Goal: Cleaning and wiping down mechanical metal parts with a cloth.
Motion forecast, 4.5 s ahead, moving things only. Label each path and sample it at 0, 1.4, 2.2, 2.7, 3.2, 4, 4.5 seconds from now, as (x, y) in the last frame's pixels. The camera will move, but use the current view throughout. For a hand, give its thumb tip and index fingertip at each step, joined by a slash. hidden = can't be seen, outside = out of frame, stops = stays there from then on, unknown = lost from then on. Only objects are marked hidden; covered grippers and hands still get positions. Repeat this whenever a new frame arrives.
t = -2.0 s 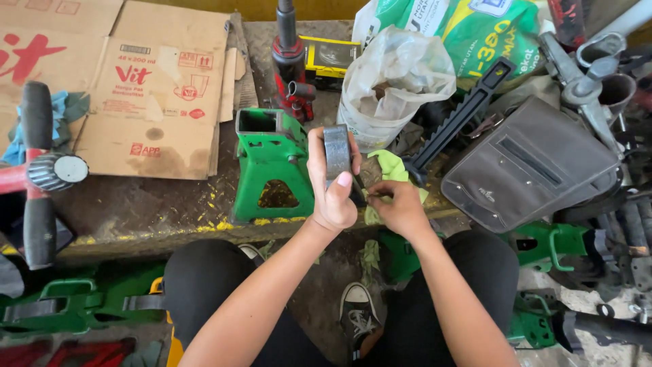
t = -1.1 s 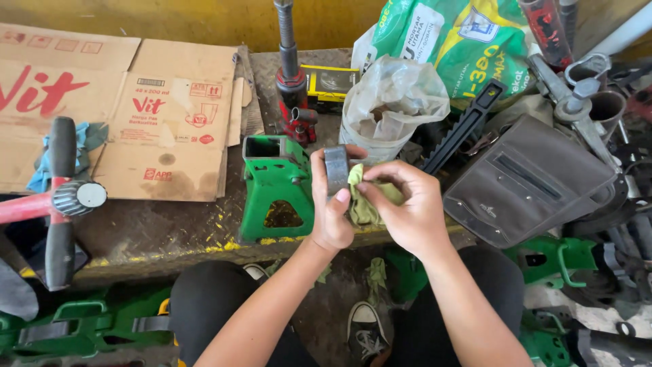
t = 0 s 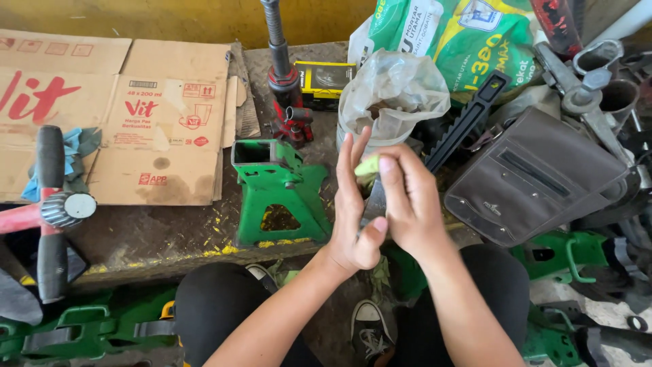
black toothed jack stand ratchet bar: (375, 202) (389, 215) (386, 220) (383, 224) (370, 224) (372, 194) (378, 222)
stained light green rag: (368, 166) (392, 190) (402, 185) (410, 192) (385, 203) (393, 206) (377, 199)
left hand: (382, 218)/(341, 134) (377, 227)/(365, 152) (391, 228)/(371, 150) (387, 232)/(364, 157) (389, 216)/(365, 150) (403, 221)/(364, 150) (403, 226)/(381, 161)
right hand: (389, 157)/(373, 160) (417, 166)/(416, 198) (406, 179)/(397, 148) (412, 200)/(407, 151) (387, 213)/(370, 182) (399, 222)/(388, 212) (400, 214)/(368, 180)

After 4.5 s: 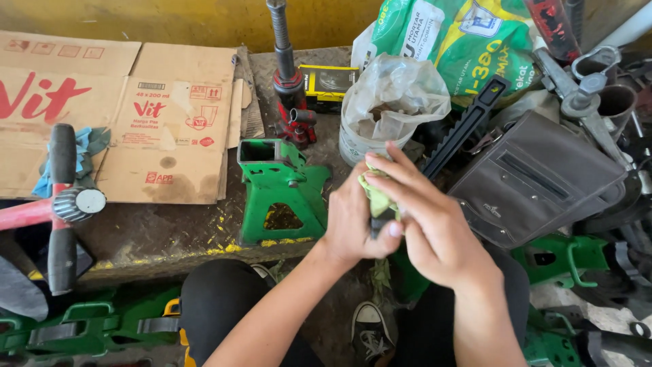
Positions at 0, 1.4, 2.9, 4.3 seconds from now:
black toothed jack stand ratchet bar: (380, 219) (387, 204) (370, 175) (371, 165)
stained light green rag: (379, 196) (398, 234) (392, 187) (393, 183)
left hand: (404, 222)/(383, 160) (399, 258)/(383, 166) (385, 209)/(358, 134) (407, 186)/(360, 124)
right hand: (401, 210)/(371, 177) (389, 235)/(384, 212) (360, 198)/(381, 163) (362, 189)/(379, 164)

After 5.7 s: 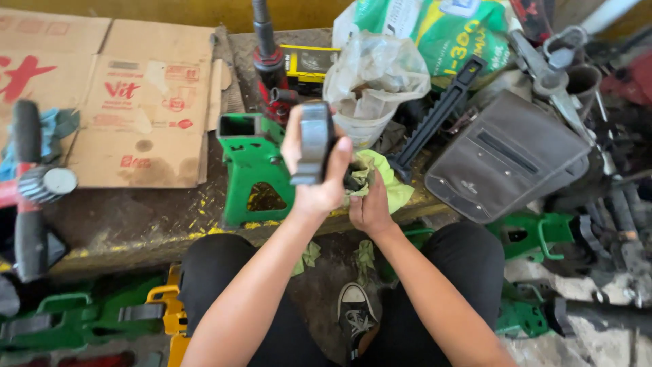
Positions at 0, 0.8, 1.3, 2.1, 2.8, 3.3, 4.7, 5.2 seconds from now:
black toothed jack stand ratchet bar: (319, 148) (263, 154) (278, 158) (310, 175) (333, 191) (326, 185) (352, 163) (356, 164)
stained light green rag: (359, 177) (366, 190) (366, 177) (359, 186) (362, 183) (355, 184) (379, 155) (389, 146)
left hand: (347, 139)/(329, 115) (208, 143)/(222, 101) (235, 148)/(240, 108) (338, 168)/(320, 133) (359, 189)/(339, 151) (352, 180)/(330, 146) (369, 179)/(359, 118) (374, 178)/(360, 102)
right hand: (352, 190)/(363, 162) (370, 166)/(347, 173) (376, 160)/(361, 167) (360, 194)/(356, 170) (346, 193)/(351, 179) (346, 188)/(346, 177) (391, 143)/(384, 132) (365, 130)/(379, 141)

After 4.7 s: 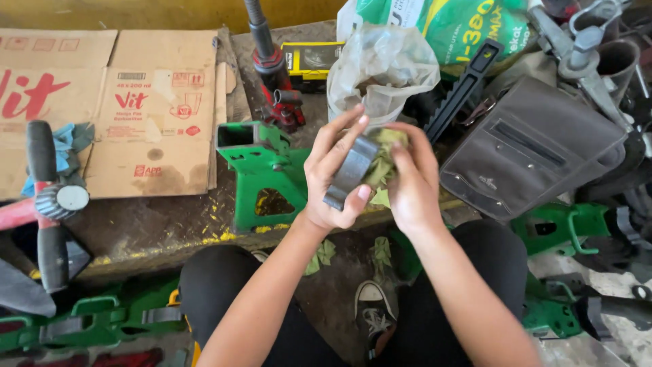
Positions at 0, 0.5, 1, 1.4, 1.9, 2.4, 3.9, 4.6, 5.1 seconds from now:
black toothed jack stand ratchet bar: (352, 171) (356, 172) (365, 149) (353, 163) (325, 230) (333, 241) (326, 218) (319, 216) (313, 220)
stained light green rag: (385, 158) (393, 151) (402, 141) (386, 159) (332, 197) (338, 205) (325, 199) (335, 218) (332, 202)
left hand: (370, 188)/(359, 122) (376, 187)/(358, 106) (366, 169)/(361, 117) (362, 175)/(349, 146) (333, 240)/(316, 210) (333, 273)/(323, 245) (317, 242)/(317, 199) (311, 234)/(310, 193) (307, 238)/(302, 193)
right hand: (397, 145)/(389, 134) (366, 135)/(383, 144) (376, 127)/(388, 139) (396, 170)/(373, 152) (343, 197)/(322, 186) (348, 204)/(330, 201) (345, 221)/(332, 191) (335, 228)/(339, 209) (334, 214)/(331, 193)

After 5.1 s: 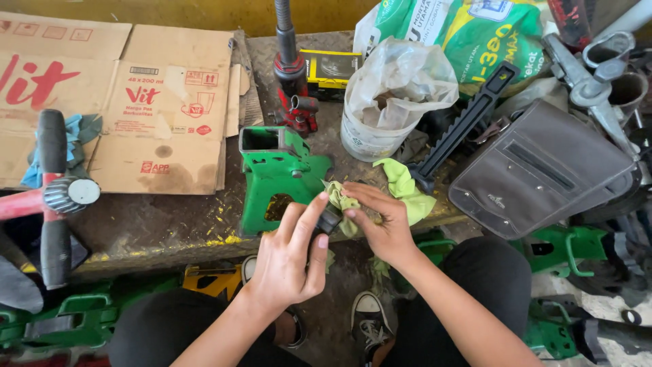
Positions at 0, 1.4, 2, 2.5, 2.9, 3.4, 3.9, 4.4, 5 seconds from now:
black toothed jack stand ratchet bar: (329, 219) (373, 169) (384, 154) (378, 162) (349, 152) (356, 135) (375, 177) (385, 205) (379, 185)
stained light green rag: (344, 204) (386, 187) (393, 197) (398, 205) (365, 188) (375, 181) (378, 200) (388, 202) (388, 192)
left hand: (322, 237)/(321, 192) (382, 188)/(369, 135) (388, 173)/(383, 117) (382, 182)/(380, 118) (354, 172)/(337, 106) (362, 142)/(351, 106) (381, 185)/(377, 148) (391, 220)/(393, 171) (386, 196)/(384, 148)
right hand: (345, 215)/(343, 194) (379, 215)/(387, 191) (347, 238)/(349, 231) (382, 190)/(385, 183) (370, 178)/(366, 168) (370, 157)/(367, 141) (373, 183)/(367, 166) (392, 189)/(385, 183) (400, 195)/(382, 164)

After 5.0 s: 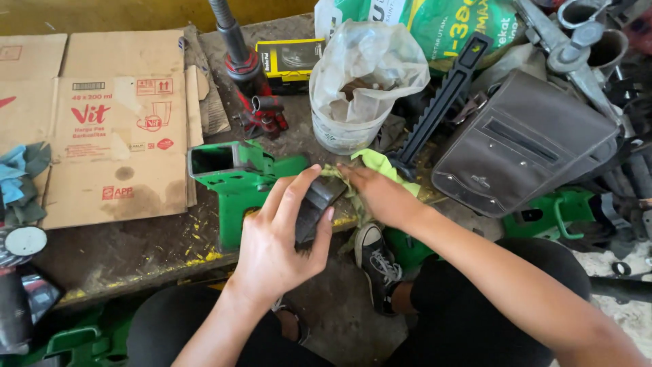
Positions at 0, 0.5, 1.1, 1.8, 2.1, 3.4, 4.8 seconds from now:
black toothed jack stand ratchet bar: (317, 204) (307, 193) (271, 231) (260, 224) (262, 238) (300, 212) (336, 198)
stained light green rag: (351, 194) (350, 197) (355, 211) (338, 186) (343, 206) (366, 196) (333, 291)
left hand: (328, 212)/(314, 165) (329, 203)/(317, 173) (262, 256)/(263, 250) (253, 238)/(255, 236) (287, 238)/(287, 240) (328, 193)/(311, 174) (354, 197)/(345, 174)
right hand: (364, 195)/(341, 166) (358, 197)/(355, 184) (362, 174)/(339, 186) (348, 172)/(344, 177) (337, 194)/(351, 217) (366, 202)/(346, 184) (338, 300)/(325, 292)

